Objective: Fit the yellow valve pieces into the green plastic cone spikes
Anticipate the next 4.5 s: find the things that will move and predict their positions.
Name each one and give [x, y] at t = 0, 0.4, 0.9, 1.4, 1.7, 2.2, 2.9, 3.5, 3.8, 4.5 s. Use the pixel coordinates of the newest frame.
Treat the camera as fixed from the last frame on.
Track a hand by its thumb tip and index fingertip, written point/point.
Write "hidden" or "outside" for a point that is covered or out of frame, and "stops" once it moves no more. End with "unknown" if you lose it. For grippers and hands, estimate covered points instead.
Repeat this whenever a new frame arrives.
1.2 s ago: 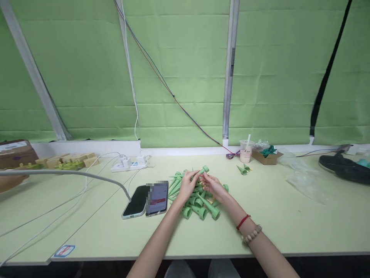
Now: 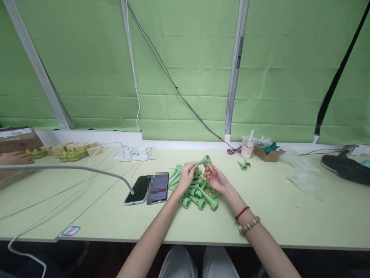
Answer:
small yellow valve piece: [209, 166] [208, 169] [207, 168] [206, 168] [206, 167] [205, 168] [205, 165] [206, 167] [204, 167] [203, 172]
right hand: [210, 163]/[205, 164] [207, 168]/[210, 170] [208, 165]/[206, 165] [206, 169]/[207, 170] [205, 166]/[206, 168] [204, 168]/[204, 168] [206, 164]/[203, 165] [205, 167]/[205, 168] [204, 167]/[205, 169] [204, 170]/[200, 170]

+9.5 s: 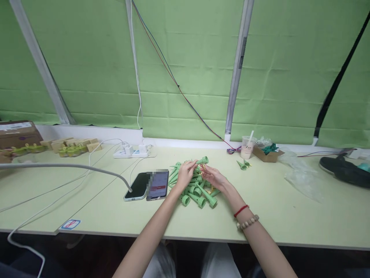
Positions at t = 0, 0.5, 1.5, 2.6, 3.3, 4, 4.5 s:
green plastic cone spike: [201, 161] [203, 164] [203, 166] [200, 160] [185, 155] hidden hidden
green plastic cone spike: [242, 164] [242, 164] [242, 164] [242, 164] [242, 164] [242, 164] [233, 164]
small yellow valve piece: [202, 167] [205, 169] [203, 171] [202, 165] [211, 166] hidden hidden
left hand: [196, 165]/[199, 162] [198, 167]/[200, 164] [198, 168]/[199, 165] [197, 165]/[197, 163] [187, 159]/[186, 158] [203, 173]/[204, 175] [203, 171]/[202, 172]
right hand: [204, 166]/[200, 166] [202, 168]/[204, 170] [200, 171]/[205, 173] [203, 166]/[204, 165] [210, 168]/[210, 167] [232, 169]/[238, 163] [235, 167]/[232, 164]

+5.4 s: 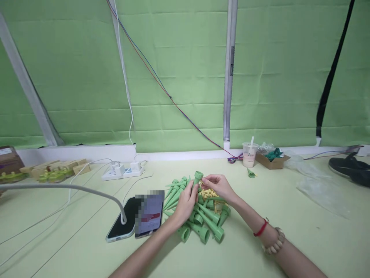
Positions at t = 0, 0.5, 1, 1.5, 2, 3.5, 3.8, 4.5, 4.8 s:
green plastic cone spike: [197, 181] [193, 187] [193, 187] [195, 186] [193, 189] [195, 187] [196, 189] [194, 190] [193, 190]
small yellow valve piece: [201, 182] [202, 191] stops
left hand: [198, 185]/[197, 192] [200, 191]/[200, 196] [200, 192]/[201, 193] [199, 190]/[198, 199] [197, 193]/[194, 201] [197, 191]/[196, 198] [199, 193]/[197, 200] [198, 193]/[199, 197] [198, 192]/[199, 195]
right hand: [203, 179]/[201, 182] [205, 187]/[206, 192] [202, 191]/[205, 193] [202, 192]/[204, 195] [201, 193]/[203, 194] [203, 190]/[202, 189] stops

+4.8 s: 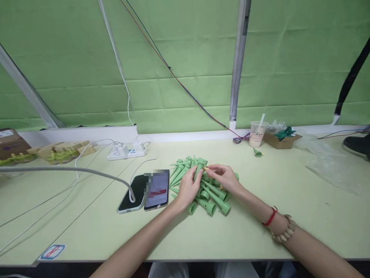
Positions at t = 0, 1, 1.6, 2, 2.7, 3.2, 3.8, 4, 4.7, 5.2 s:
green plastic cone spike: [199, 168] [199, 167] [198, 166] [198, 166] [196, 164] [205, 168] stops
small yellow valve piece: [206, 168] [205, 168] [205, 167] hidden hidden [210, 175] [214, 178] [206, 174] [207, 177] [211, 174]
right hand: [207, 171]/[205, 170] [208, 171]/[206, 168] [208, 169]/[205, 167] [211, 166]/[210, 166] [213, 163]/[211, 162] [209, 171]/[204, 181] [212, 174]/[210, 178] [207, 173]/[206, 175] [206, 174]/[204, 180] [208, 177]/[216, 180]

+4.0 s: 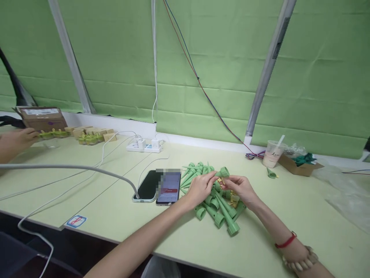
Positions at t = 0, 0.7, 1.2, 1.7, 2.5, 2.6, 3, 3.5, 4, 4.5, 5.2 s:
right hand: [223, 181]/[220, 182] [222, 181]/[219, 186] [223, 185]/[229, 190] [224, 181]/[219, 182] [225, 178]/[225, 181] [226, 180]/[226, 185] [224, 177]/[223, 179] [224, 181]/[227, 183] [223, 180]/[221, 180] [226, 175]/[221, 177] [223, 184]/[225, 186]

